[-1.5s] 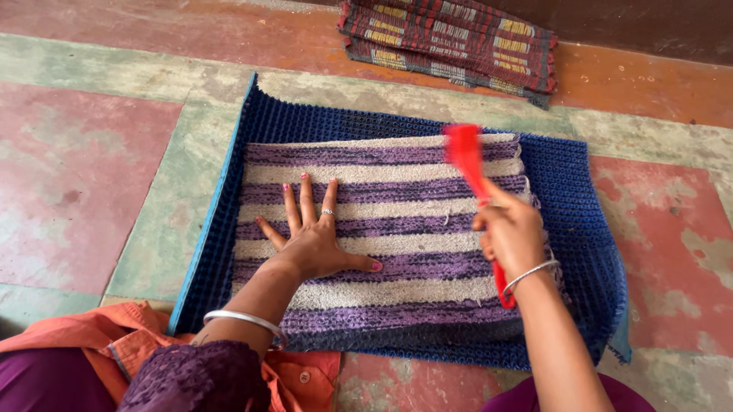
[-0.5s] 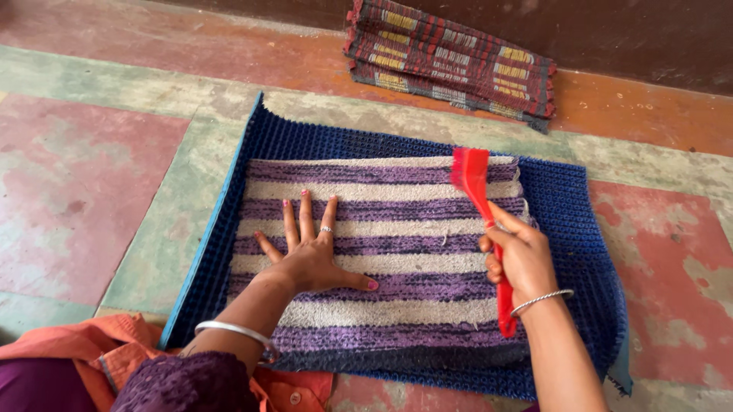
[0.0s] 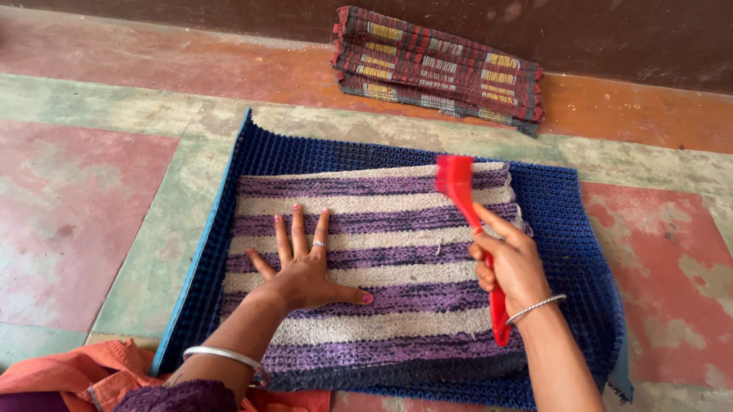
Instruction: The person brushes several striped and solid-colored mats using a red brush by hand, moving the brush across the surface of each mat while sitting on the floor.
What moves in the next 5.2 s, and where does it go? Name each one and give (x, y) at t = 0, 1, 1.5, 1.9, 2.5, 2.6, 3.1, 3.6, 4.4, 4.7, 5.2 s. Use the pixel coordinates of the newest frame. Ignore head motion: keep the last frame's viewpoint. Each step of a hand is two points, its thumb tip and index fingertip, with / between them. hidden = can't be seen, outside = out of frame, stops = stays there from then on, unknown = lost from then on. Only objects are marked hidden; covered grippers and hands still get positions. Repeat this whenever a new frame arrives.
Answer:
red plastic brush: (478, 231) (458, 235) (471, 234) (492, 234) (454, 234) (411, 247) (407, 250) (418, 248) (474, 236) (491, 231) (496, 235)
right hand: (478, 237)/(475, 204) (455, 245)/(451, 204) (466, 241)/(464, 203) (488, 234)/(487, 199) (454, 244)/(450, 203) (417, 263)/(403, 225) (418, 269)/(403, 228) (430, 258)/(417, 221) (472, 246)/(472, 205) (483, 238)/(484, 200) (483, 241)/(480, 206)

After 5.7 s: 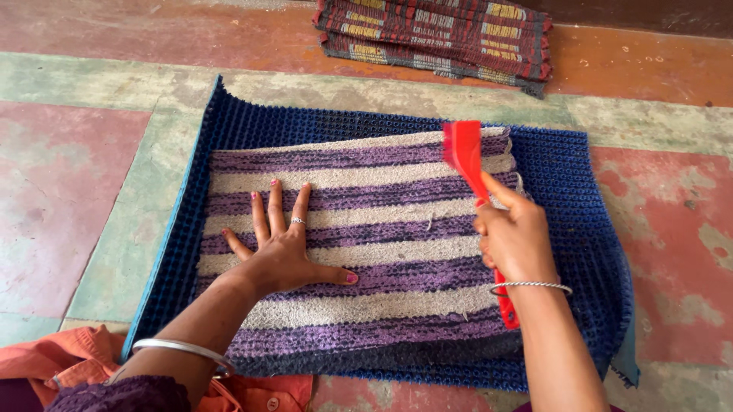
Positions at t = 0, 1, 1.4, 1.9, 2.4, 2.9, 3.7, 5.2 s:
red plastic brush: (484, 207) (490, 201) (434, 217) (414, 214) (397, 206) (353, 213) (366, 252) (363, 232)
left hand: (353, 288)/(305, 185) (353, 286)/(305, 182) (352, 287)/(303, 184) (350, 281)/(310, 187) (426, 300)/(416, 291) (334, 254)/(342, 254) (331, 271)/(309, 307) (339, 246)/(333, 278)
right hand: (472, 219)/(472, 173) (477, 209)/(480, 168) (433, 231)/(418, 191) (417, 229)/(401, 190) (398, 205)/(413, 169) (490, 218)/(534, 190) (480, 213)/(522, 184) (479, 218)/(518, 188)

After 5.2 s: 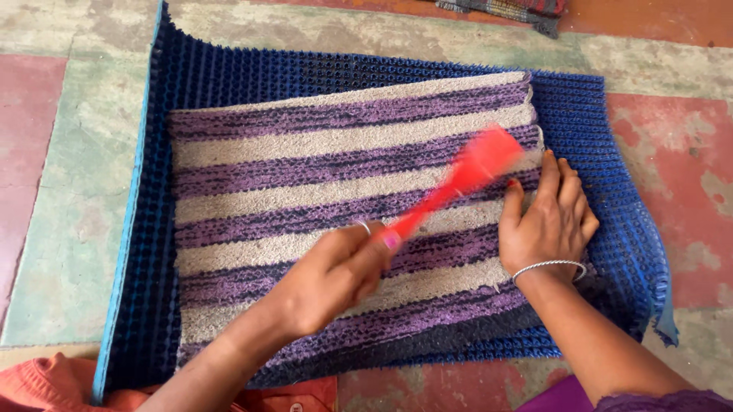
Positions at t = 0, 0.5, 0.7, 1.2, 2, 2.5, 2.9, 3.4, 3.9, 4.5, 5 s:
red plastic brush: (415, 217) (413, 204) (389, 184) (382, 180) (411, 205) (364, 169) (393, 182) (368, 167) (351, 160) (381, 182) (367, 165)
left hand: (389, 236)/(380, 272) (381, 228)/(371, 268) (369, 215)/(367, 251) (365, 212)/(365, 245) (381, 238)/(377, 266) (350, 200)/(356, 234) (370, 211)/(368, 244) (355, 198)/(358, 236) (339, 190)/(346, 223) (363, 211)/(359, 248) (353, 197)/(350, 232)

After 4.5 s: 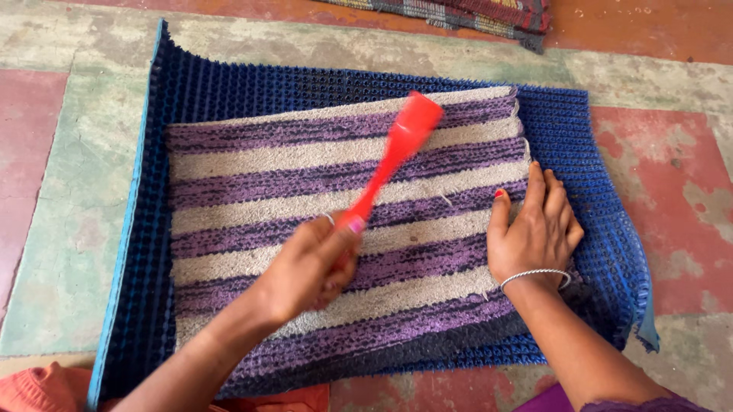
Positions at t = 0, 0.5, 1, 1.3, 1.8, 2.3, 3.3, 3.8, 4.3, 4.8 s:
red plastic brush: (370, 192) (356, 176) (359, 181) (344, 169) (327, 166) (333, 171) (349, 177) (363, 195) (382, 206) (374, 198)
left hand: (352, 221)/(347, 257) (342, 207)/(338, 242) (346, 210)/(335, 252) (331, 199)/(333, 231) (321, 183)/(320, 220) (322, 191)/(319, 228) (335, 207)/(333, 241) (344, 221)/(333, 258) (365, 237)/(355, 269) (363, 224)/(350, 261)

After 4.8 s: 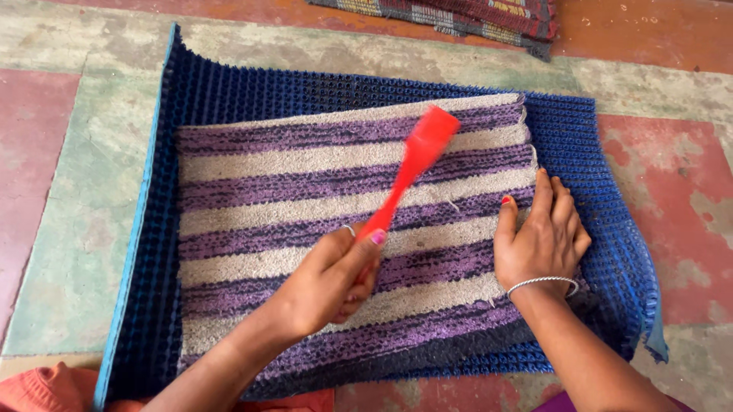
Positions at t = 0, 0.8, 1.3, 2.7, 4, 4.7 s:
red plastic brush: (391, 205) (350, 174) (348, 174) (341, 172) (425, 236) (333, 171)
left hand: (378, 231)/(365, 268) (333, 198)/(331, 233) (329, 196)/(333, 237) (331, 196)/(332, 229) (395, 262)/(386, 294) (324, 199)/(324, 232)

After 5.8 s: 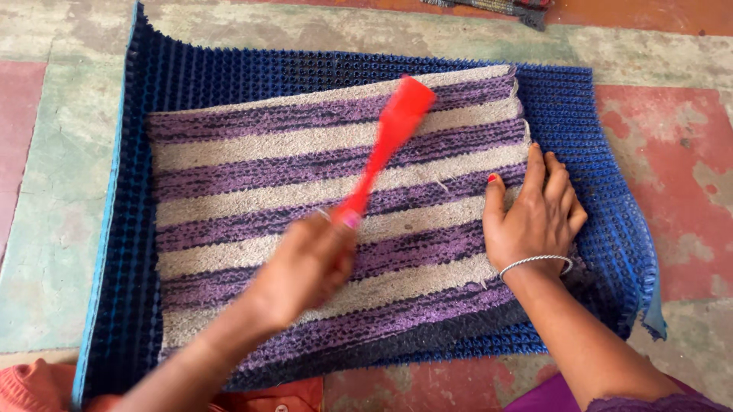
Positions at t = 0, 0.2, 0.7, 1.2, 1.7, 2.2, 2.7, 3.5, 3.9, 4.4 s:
red plastic brush: (364, 188) (406, 212) (380, 192) (363, 178) (355, 167) (386, 195) (397, 203) (383, 204) (354, 175) (392, 181)
left hand: (347, 216)/(345, 255) (376, 236)/(370, 273) (356, 212)/(351, 255) (348, 204)/(346, 242) (335, 197)/(333, 237) (364, 229)/(359, 264) (370, 235)/(365, 271) (371, 235)/(368, 270) (339, 206)/(342, 243) (390, 211)/(393, 249)

